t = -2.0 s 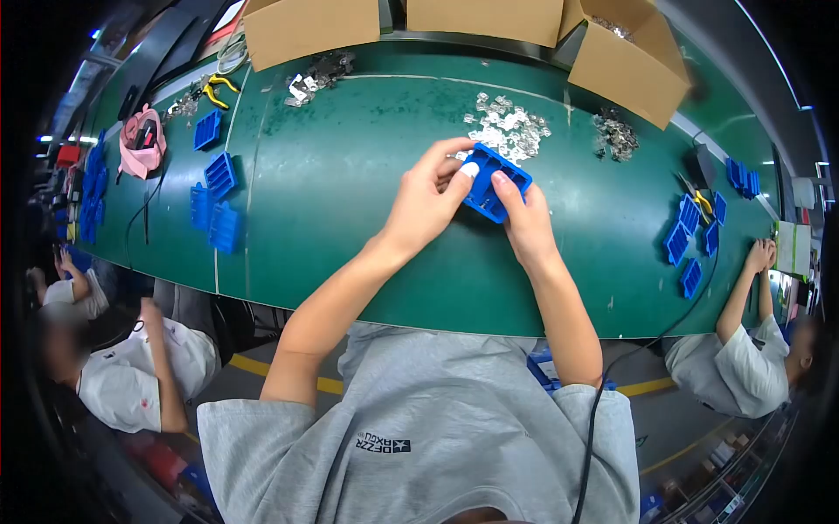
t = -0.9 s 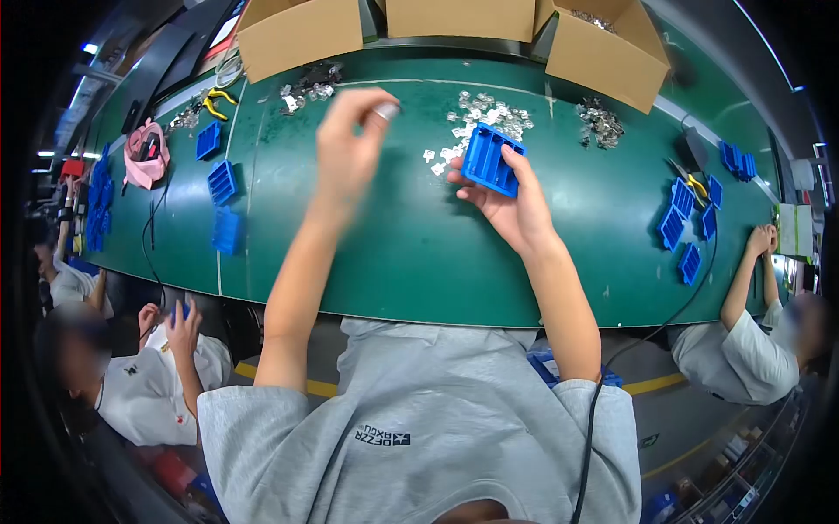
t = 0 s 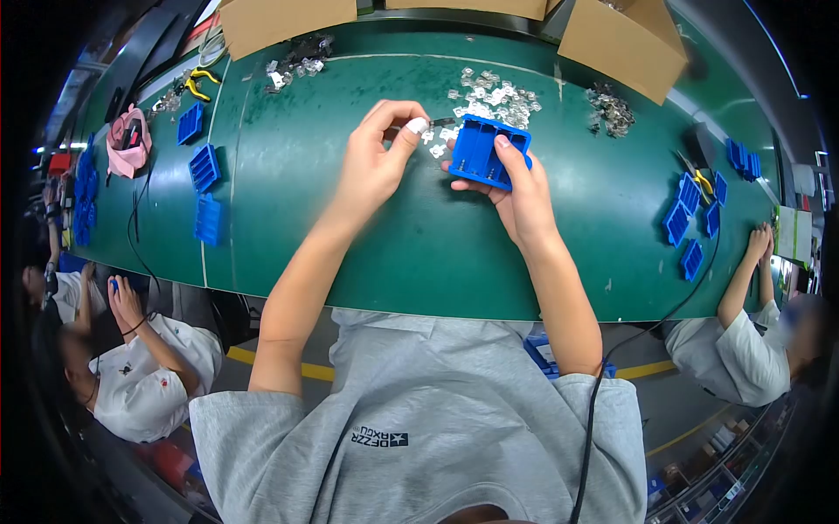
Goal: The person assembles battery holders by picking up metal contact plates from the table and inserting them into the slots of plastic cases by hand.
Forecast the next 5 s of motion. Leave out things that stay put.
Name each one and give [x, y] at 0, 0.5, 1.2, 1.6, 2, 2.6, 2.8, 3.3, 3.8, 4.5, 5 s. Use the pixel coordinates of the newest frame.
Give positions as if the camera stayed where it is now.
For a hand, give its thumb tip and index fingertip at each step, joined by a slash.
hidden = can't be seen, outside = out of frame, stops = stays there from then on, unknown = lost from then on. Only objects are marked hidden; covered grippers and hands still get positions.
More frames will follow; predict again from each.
blue plastic battery case: [490, 153] [462, 172] [461, 182] [550, 135] [562, 132] [499, 146] [498, 143] [495, 148] [478, 166] [483, 164] [482, 172]
metal contact plate: [440, 123] [454, 144] hidden hidden hidden hidden hidden hidden hidden hidden hidden
metal contact plate: hidden hidden hidden hidden hidden [469, 153] [461, 135] [448, 121] [456, 133] hidden hidden
left hand: [422, 125]/[422, 118] [438, 145]/[442, 134] [448, 163]/[451, 156] [456, 107]/[459, 96] [478, 116]/[482, 109] [459, 149]/[469, 140] [453, 138]/[456, 129] [439, 126]/[438, 115] [439, 145]/[446, 131] [455, 137]/[464, 143] [451, 136]/[465, 144]
right hand: [501, 133]/[472, 132] [470, 152]/[450, 152] [459, 163]/[455, 164] [575, 123]/[546, 124] [591, 121]/[562, 118] [517, 131]/[482, 132] [514, 130]/[482, 130] [509, 131]/[482, 131] [483, 146]/[472, 146] [486, 154]/[483, 146] [475, 165]/[480, 148]

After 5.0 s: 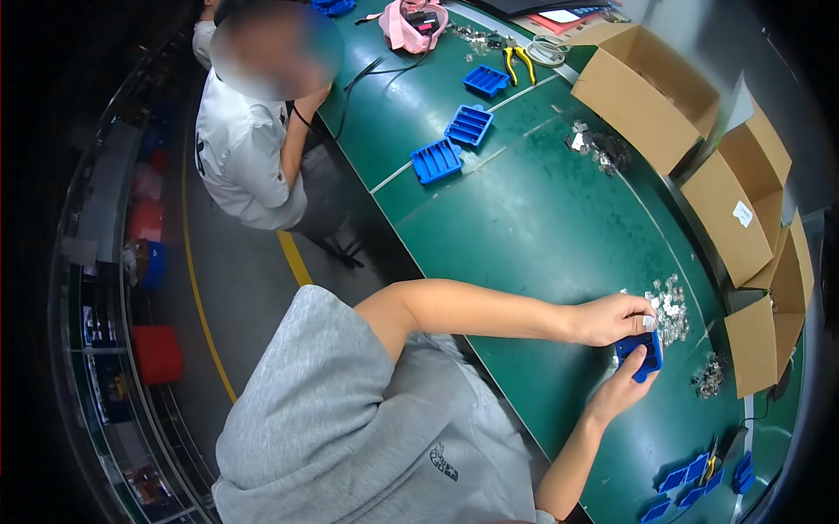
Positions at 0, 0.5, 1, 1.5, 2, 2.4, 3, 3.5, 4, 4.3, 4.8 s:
blue plastic battery case: [638, 354] [639, 352] [647, 349] [614, 344] [609, 342] [642, 346] [622, 331] stops
metal spring contact plate: hidden hidden hidden hidden [718, 378] [667, 278] [647, 323] [646, 327] [650, 290] stops
left hand: [655, 324]/[649, 331] [653, 324]/[647, 329] [651, 302]/[656, 299] [701, 386]/[706, 384] [715, 377]/[715, 375] [663, 276]/[666, 273] [636, 317]/[644, 312] [637, 320]/[645, 315] [644, 289]/[647, 282] stops
right hand: [643, 349]/[647, 338] [646, 349]/[648, 336] [657, 347]/[656, 334] [624, 341]/[617, 335] [618, 339]/[611, 335] [658, 343]/[644, 326] [649, 340]/[626, 316] [649, 342]/[628, 317] [655, 344]/[629, 316] stops

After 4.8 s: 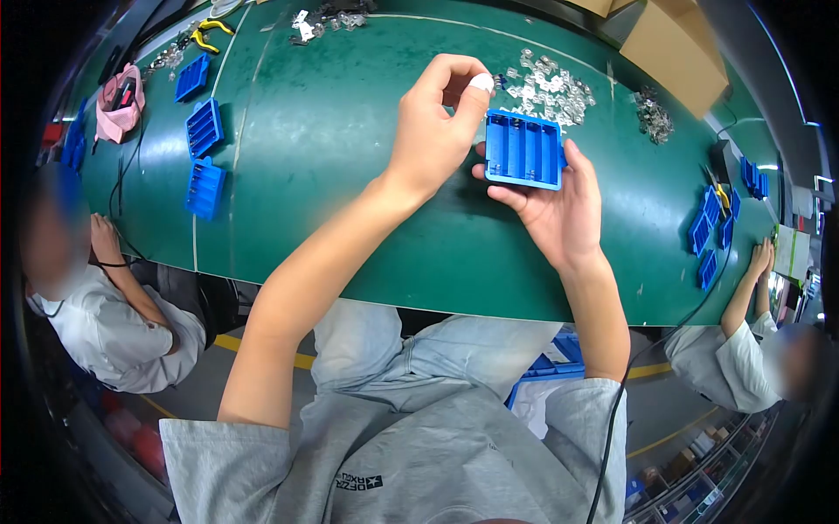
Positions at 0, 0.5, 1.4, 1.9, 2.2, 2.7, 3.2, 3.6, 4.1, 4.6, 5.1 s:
blue plastic battery case: [523, 151] [523, 155] [522, 173] [521, 178] [518, 177] [497, 146] [490, 139] [492, 138] [488, 151] [506, 142] [507, 142]
metal spring contact plate: [498, 81] [504, 86] [505, 107] [513, 118] [514, 116] [479, 81] [474, 76] [473, 72] [488, 76] [526, 114] [524, 118]
left hand: [488, 85]/[486, 77] [493, 88]/[492, 83] [496, 109]/[494, 104] [501, 122]/[497, 110] [502, 118]/[496, 107] [471, 83]/[464, 82] [465, 77]/[461, 76] [465, 72]/[460, 69] [481, 76]/[480, 73] [509, 108]/[508, 98] [507, 112]/[510, 101]
right hand: [574, 134]/[510, 129] [573, 134]/[508, 133] [510, 158]/[521, 146] [510, 158]/[521, 153] [501, 157]/[510, 149] [626, 520]/[640, 482] outside [646, 491]/[598, 469] [512, 122]/[487, 113] [545, 120]/[493, 113] [545, 119]/[496, 112]

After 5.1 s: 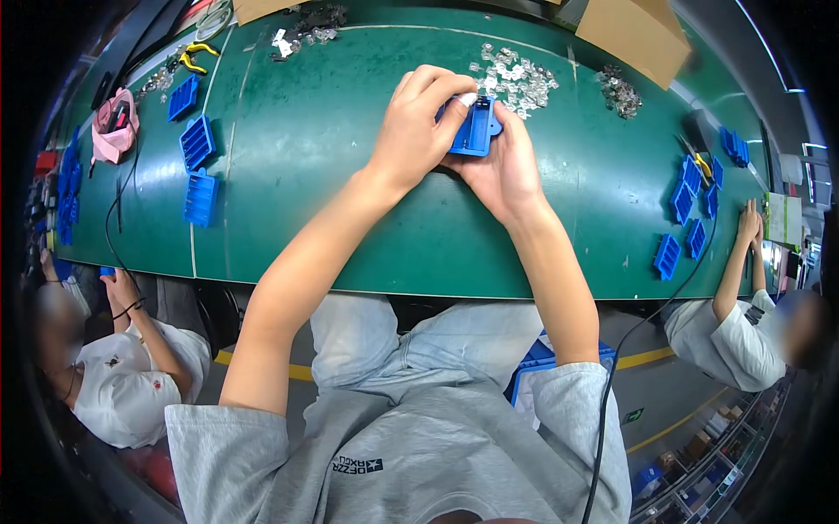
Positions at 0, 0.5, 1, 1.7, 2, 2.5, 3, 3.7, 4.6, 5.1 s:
blue plastic battery case: [467, 126] [467, 126] [469, 127] [470, 130] [470, 132] [212, 137] [155, 158] stops
blue plastic battery case: [667, 257] [667, 257] [667, 257] [667, 257] [667, 257] [667, 257] [672, 257] [478, 113] [522, 118] [520, 119]
left hand: [465, 99]/[467, 89] [467, 102]/[469, 91] [471, 101]/[470, 91] [468, 107]/[473, 94] [471, 109]/[474, 96] [197, 121]/[193, 119] [246, 168]/[252, 148] [454, 99]/[455, 85] [318, 44]/[309, 35] [362, 47]/[366, 48]
right hand: [500, 101]/[455, 101] [501, 101]/[456, 99] [503, 99]/[461, 99] [491, 104]/[464, 112] [486, 105]/[462, 113] [482, 101]/[467, 95] [665, 252]/[693, 256] [479, 146]/[497, 101] [532, 110]/[509, 100] [536, 109]/[505, 98]

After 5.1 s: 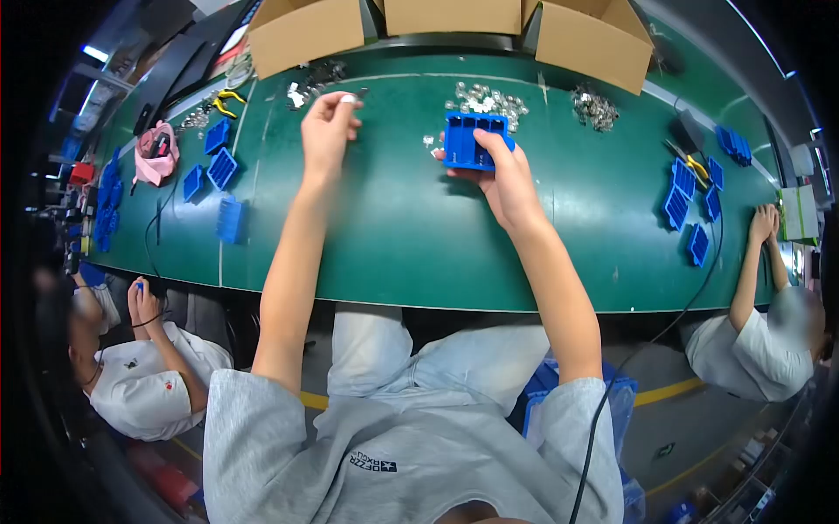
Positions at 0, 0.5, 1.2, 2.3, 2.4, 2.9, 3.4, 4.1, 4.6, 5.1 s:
blue plastic battery case: [476, 141] [440, 160] [444, 175] [489, 137] [485, 138] [484, 135] [487, 134] [522, 124] [517, 127] [497, 132]
metal contact plate: [361, 96] [427, 139] [435, 150] hidden hidden hidden hidden hidden hidden hidden
metal contact plate: hidden hidden hidden [457, 146] [453, 150] [453, 147] [447, 165] [441, 188] [425, 297] [443, 186]
left hand: [350, 98]/[355, 98] [413, 142]/[418, 134] [428, 155]/[434, 152] [453, 139]/[454, 130] [450, 139]/[453, 129] [448, 141]/[455, 131] [449, 138]/[458, 129] [426, 184]/[436, 175] [404, 315]/[420, 295] [403, 195]/[408, 185]
right hand: [481, 129]/[461, 126] [453, 139]/[426, 147] [439, 149]/[436, 162] [501, 118]/[479, 122] [496, 119]/[473, 124] [498, 118]/[471, 122] [501, 119]/[474, 123] [537, 109]/[509, 112] [530, 114]/[505, 115] [512, 116]/[477, 122]

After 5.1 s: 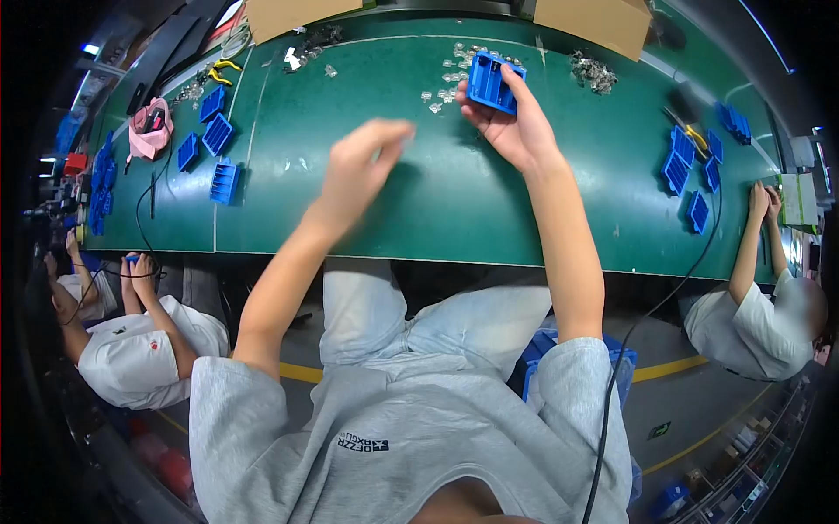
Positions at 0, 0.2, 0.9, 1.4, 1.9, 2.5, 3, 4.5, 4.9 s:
blue plastic battery case: [496, 84] [493, 85] [476, 89] [454, 101] [452, 98] [441, 102] [472, 94] [465, 88] [463, 87]
metal contact plate: [442, 134] [450, 88] [439, 88] [431, 82] hidden hidden hidden hidden hidden
left hand: [402, 142]/[407, 132] [441, 87]/[449, 77] [427, 82]/[430, 78] [416, 84]/[424, 75] [417, 73]/[429, 67] [411, 78]/[438, 78] [521, 25]/[520, 20] [414, 92]/[418, 81] [422, 96]/[427, 86]
right hand: [510, 68]/[475, 75] [508, 69]/[472, 74] [487, 69]/[460, 74] [462, 88]/[443, 93] [458, 86]/[440, 89] [431, 116]/[441, 86] [480, 82]/[459, 82] [481, 75]/[447, 77] [479, 78]/[454, 79]

